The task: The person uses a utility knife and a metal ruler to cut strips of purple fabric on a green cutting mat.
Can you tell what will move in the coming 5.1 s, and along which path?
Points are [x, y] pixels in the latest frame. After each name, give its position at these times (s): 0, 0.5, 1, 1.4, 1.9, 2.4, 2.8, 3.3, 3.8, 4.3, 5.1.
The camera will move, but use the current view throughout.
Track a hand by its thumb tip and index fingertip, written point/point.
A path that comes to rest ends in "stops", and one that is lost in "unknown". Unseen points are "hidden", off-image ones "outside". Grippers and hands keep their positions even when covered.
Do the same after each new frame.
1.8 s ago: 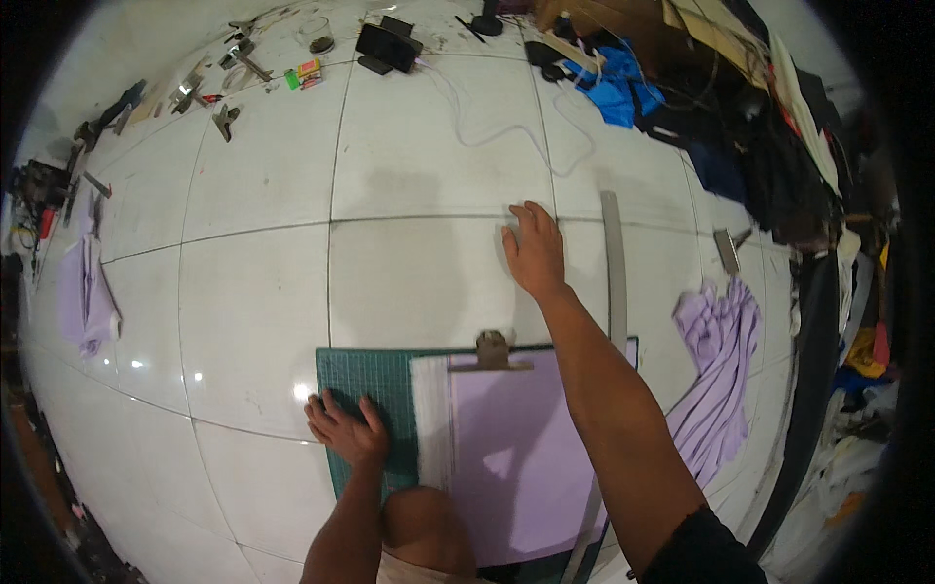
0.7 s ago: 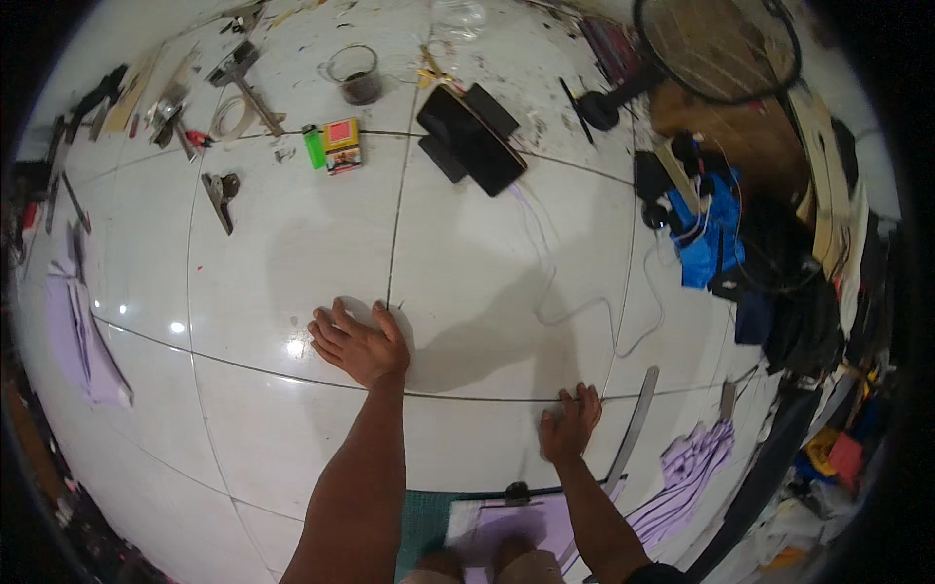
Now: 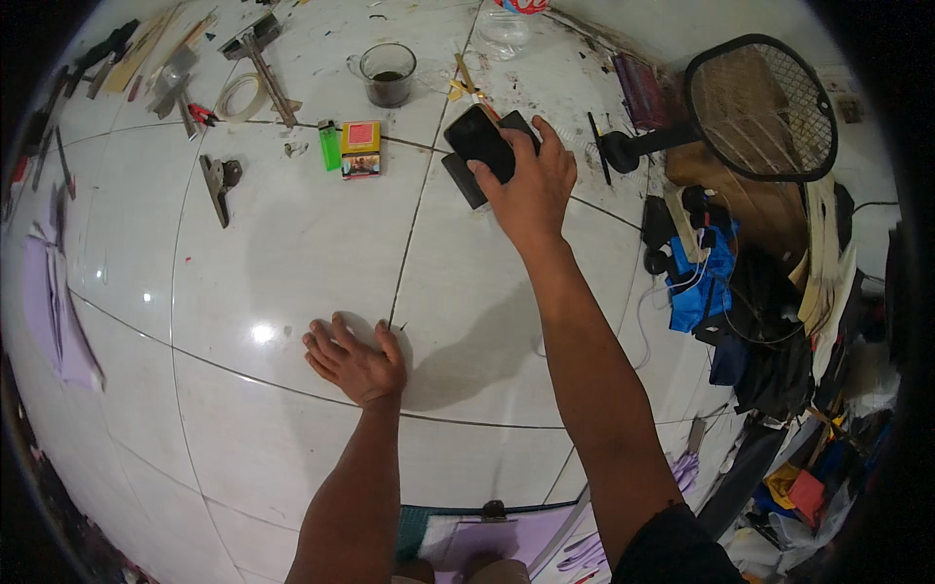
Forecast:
right hand: [479, 168]/[509, 134] [477, 168]/[513, 129] [481, 224]/[510, 178] [476, 219]/[507, 172] [473, 179]/[521, 129] [472, 182]/[515, 128] [484, 194]/[523, 139] [470, 177]/[516, 123] [472, 183]/[515, 126] [475, 184]/[522, 122] [464, 177]/[504, 116]

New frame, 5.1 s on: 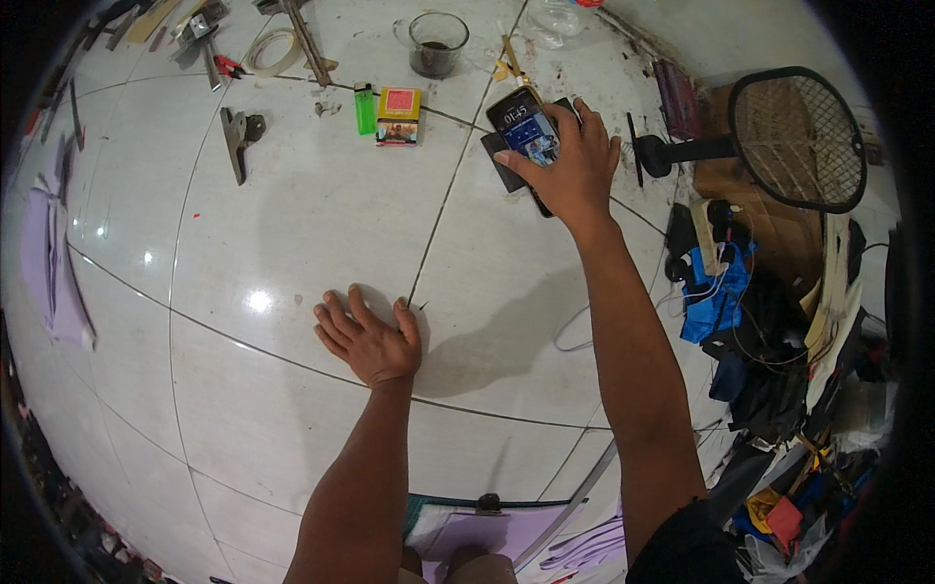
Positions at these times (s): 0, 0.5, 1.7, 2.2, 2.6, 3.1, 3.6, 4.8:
right hand: [503, 159]/[550, 103] [503, 158]/[550, 100] [510, 163]/[563, 112] [403, 520]/[410, 493] [442, 516]/[453, 497] outside outside outside

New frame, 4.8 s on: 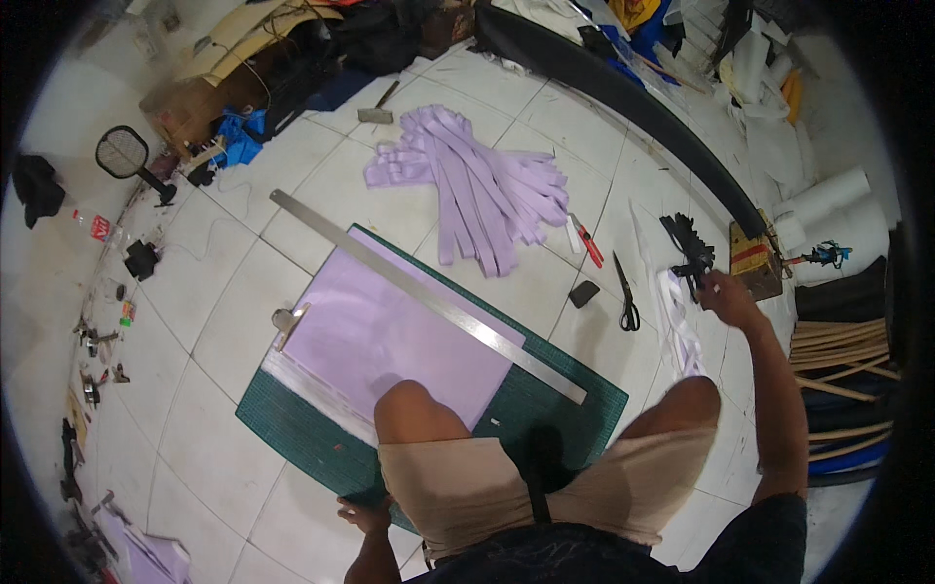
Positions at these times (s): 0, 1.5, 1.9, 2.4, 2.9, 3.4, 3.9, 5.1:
long metal ruler: [425, 298] [425, 298] [425, 298] [425, 298] [425, 298] [399, 303] [432, 253] [405, 296]
left hand: [390, 497]/[335, 498] [444, 546]/[411, 546] [357, 309]/[339, 303] [348, 231]/[334, 235] [346, 232]/[337, 235] [314, 252]/[308, 249] [343, 232]/[333, 237] [345, 275]/[325, 263]
right hand: [700, 300]/[705, 286] [541, 365]/[535, 363] [525, 323]/[516, 315] [515, 350]/[516, 335] [511, 348]/[514, 341] [531, 389]/[535, 365] [557, 356]/[562, 336] [539, 392]/[544, 374]

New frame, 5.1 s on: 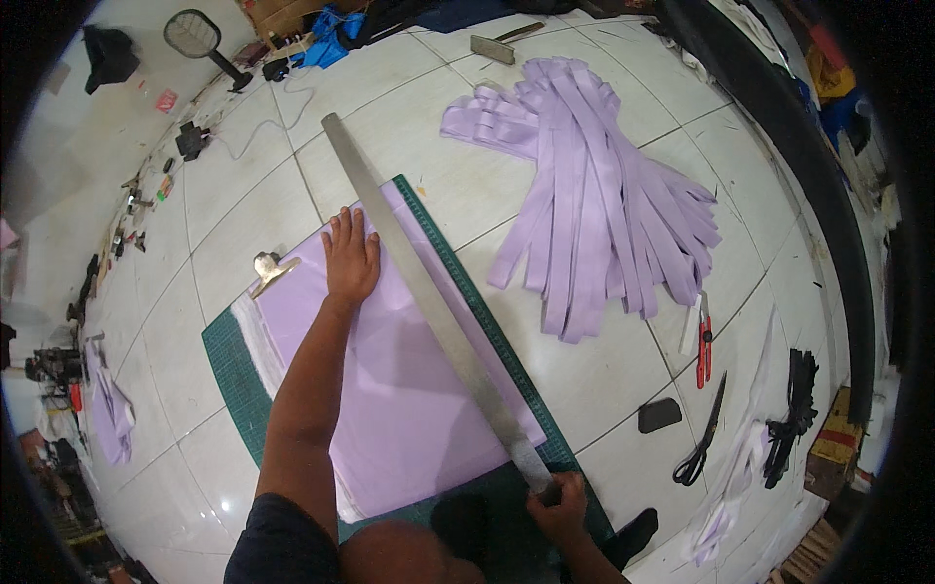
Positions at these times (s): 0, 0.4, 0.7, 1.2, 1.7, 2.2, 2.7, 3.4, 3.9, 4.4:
long metal ruler: [430, 301] [432, 302] [427, 298] [439, 314] [438, 330] [473, 369] stops
red utility knife: [704, 345] [704, 345] [704, 345] [704, 345] [704, 345] [704, 345] [704, 345] [706, 406] [658, 459] [663, 453]
small white measuring strip: [690, 328] [690, 328] [690, 328] [690, 328] [690, 328] [695, 323] [668, 365] [649, 362] stops
left hand: [374, 237]/[357, 212] [375, 242]/[361, 214] [381, 239]/[364, 210] [402, 278]/[371, 209] [392, 279]/[367, 211] [392, 282]/[371, 221] [389, 297]/[378, 246] [375, 292]/[367, 239] [386, 294]/[377, 240] [390, 292]/[380, 239]
right hand: [532, 497]/[551, 481] [523, 490]/[545, 467] [521, 492]/[546, 464] [524, 489]/[545, 464] [526, 486]/[544, 463] [678, 341]/[695, 336] [652, 381]/[670, 376] [699, 395]/[706, 398] [654, 455]/[646, 458] [665, 454]/[659, 455]

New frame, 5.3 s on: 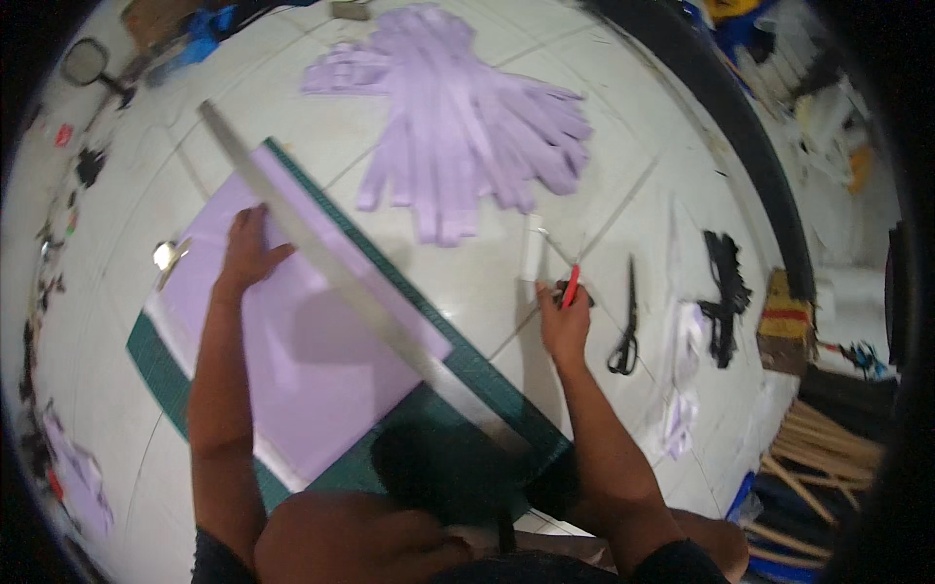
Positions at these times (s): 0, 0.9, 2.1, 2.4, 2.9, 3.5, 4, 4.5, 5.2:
long metal ruler: [346, 286] [355, 304] [316, 258] [300, 235] [273, 218] [268, 211] [281, 218] [337, 277] [350, 289]
red utility knife: [570, 288] [505, 322] [455, 258] [329, 128] [286, 111] [286, 109] [290, 106] [493, 268] [492, 307]
small white measuring strip: [533, 248] [472, 333] [436, 290] [329, 164] [284, 146] [282, 147] [283, 142] [473, 296] [464, 335]
left hand: [285, 252]/[261, 208] [369, 325]/[319, 260] [254, 202]/[238, 188] [258, 196]/[244, 181] [256, 201]/[244, 186] [257, 200]/[245, 185] [261, 198]/[252, 183] [256, 192]/[247, 182] [280, 242]/[241, 177]
right hand: [539, 287]/[562, 287] [495, 317]/[499, 300] [467, 271]/[475, 256] [351, 150]/[362, 142] [301, 130]/[312, 124] [302, 132]/[313, 126] [306, 125]/[317, 120] [505, 281]/[513, 271] [488, 320]/[496, 307]

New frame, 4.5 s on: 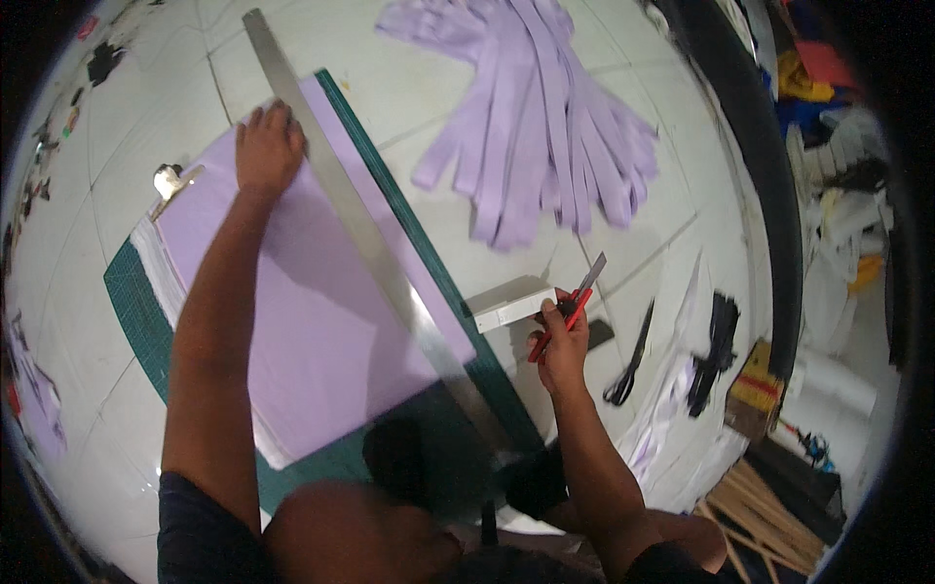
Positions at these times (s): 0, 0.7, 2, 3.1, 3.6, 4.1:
long metal ruler: [371, 248] [375, 261] [367, 235] [369, 242] [379, 247] [369, 226]
red utility knife: [574, 311] [537, 333] [415, 243] [421, 296] [496, 402] [386, 206]
small white measuring strip: [514, 310] [491, 343] [571, 322] stops
left hand: [294, 123]/[285, 108] [309, 189]/[280, 100] [359, 255]/[315, 154] stops
right hand: [547, 301]/[553, 290] [514, 331]/[522, 318] [421, 268]/[430, 253] [433, 324]/[442, 314] [507, 427]/[517, 421] [393, 245]/[404, 232]

